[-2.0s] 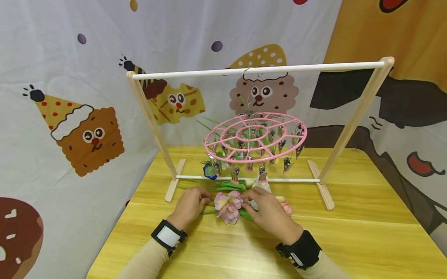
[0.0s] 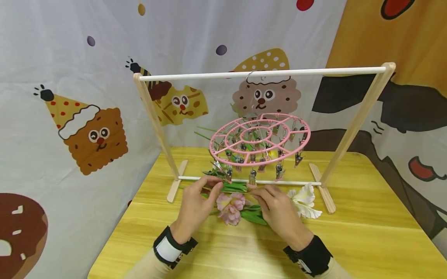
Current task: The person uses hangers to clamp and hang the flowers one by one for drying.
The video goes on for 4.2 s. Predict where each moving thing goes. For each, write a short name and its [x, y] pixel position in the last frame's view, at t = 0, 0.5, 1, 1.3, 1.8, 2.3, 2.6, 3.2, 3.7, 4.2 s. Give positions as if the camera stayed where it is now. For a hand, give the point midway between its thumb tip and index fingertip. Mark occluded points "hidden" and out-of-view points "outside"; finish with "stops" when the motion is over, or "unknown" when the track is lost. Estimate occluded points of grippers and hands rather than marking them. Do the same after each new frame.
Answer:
white flower: [305, 202] [317, 202] [312, 201] [275, 208] [256, 216] [241, 203] [238, 202] [234, 202] [233, 204] [231, 206]
left hand: [224, 184] [229, 177] [236, 176] [238, 175] [243, 174] [240, 175] [235, 173] [232, 173] [234, 173] [237, 172]
right hand: [256, 198] [268, 195] [270, 189] [268, 186] [264, 185] [265, 181] [264, 179] [260, 180] stops

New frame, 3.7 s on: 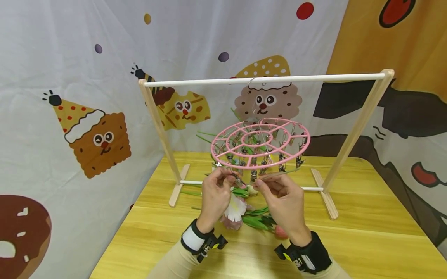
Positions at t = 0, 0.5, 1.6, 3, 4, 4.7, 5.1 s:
white flower: [235, 208] [232, 210] [207, 173] [211, 176] stops
pink rose: hidden hidden hidden hidden [300, 211] [320, 206] [322, 207]
mauve ruffled flower: [232, 221] [232, 221] [232, 221] [232, 221] [233, 206] [239, 205] [240, 207]
left hand: [236, 177] [238, 176] [228, 168] [218, 205] [230, 218] [226, 220] [225, 221]
right hand: [261, 183] [260, 183] [259, 202] [258, 215] [266, 215] [288, 211] [290, 212]

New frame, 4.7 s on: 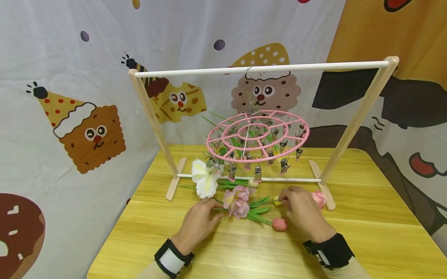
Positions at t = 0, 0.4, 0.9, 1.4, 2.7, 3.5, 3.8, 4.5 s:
pink rose: [318, 199] [320, 200] [315, 198] [312, 198] [315, 191] [324, 194] [325, 204] [287, 192]
mauve ruffled flower: [237, 201] [237, 202] [240, 206] [243, 206] [248, 200] stops
left hand: [224, 214] [222, 215] [235, 210] [239, 203] [229, 201] [229, 191] [222, 183] [230, 174]
right hand: [286, 204] [288, 205] [285, 205] [284, 209] [277, 195] [258, 195] [266, 195] [270, 191]

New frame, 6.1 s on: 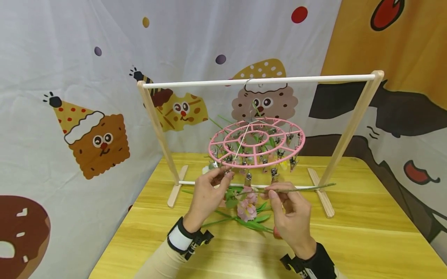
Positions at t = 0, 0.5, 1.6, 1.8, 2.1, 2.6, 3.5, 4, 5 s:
left hand: [235, 173] [235, 173] [232, 178] [233, 179] [235, 180] [235, 181] [237, 180] [232, 175] [217, 159]
right hand: [272, 193] [267, 192] [265, 184] [264, 185] [264, 185] [262, 185] [257, 186] [258, 191] [265, 203]

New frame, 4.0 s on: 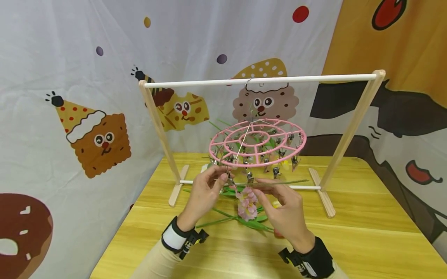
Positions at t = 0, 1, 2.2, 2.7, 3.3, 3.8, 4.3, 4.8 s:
pink rose: [227, 188] hidden [197, 163] stops
pink tulip with green leaves: [278, 232] [278, 232] [253, 223] [255, 222] [266, 219] [270, 212] [299, 207] [303, 211]
left hand: [233, 174] [218, 159] [222, 208] [224, 215] [226, 213] [227, 209] [232, 202] [231, 190]
right hand: [259, 190] [266, 203] [254, 228] [259, 224] [272, 222] [272, 216] [255, 208] [255, 204]

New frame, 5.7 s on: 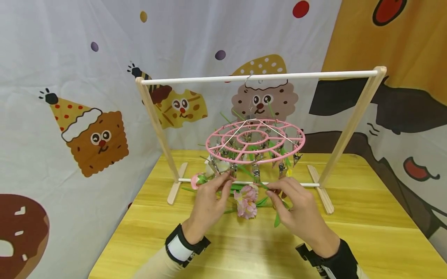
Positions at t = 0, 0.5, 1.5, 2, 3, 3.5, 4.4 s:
pink tulip with green leaves: [281, 216] [269, 222] [232, 205] [221, 203] [225, 192] stops
left hand: [234, 178] [233, 176] [232, 168] [233, 171] stops
right hand: [269, 193] [272, 185] [269, 182] [264, 183] [257, 183] [253, 182] [248, 183]

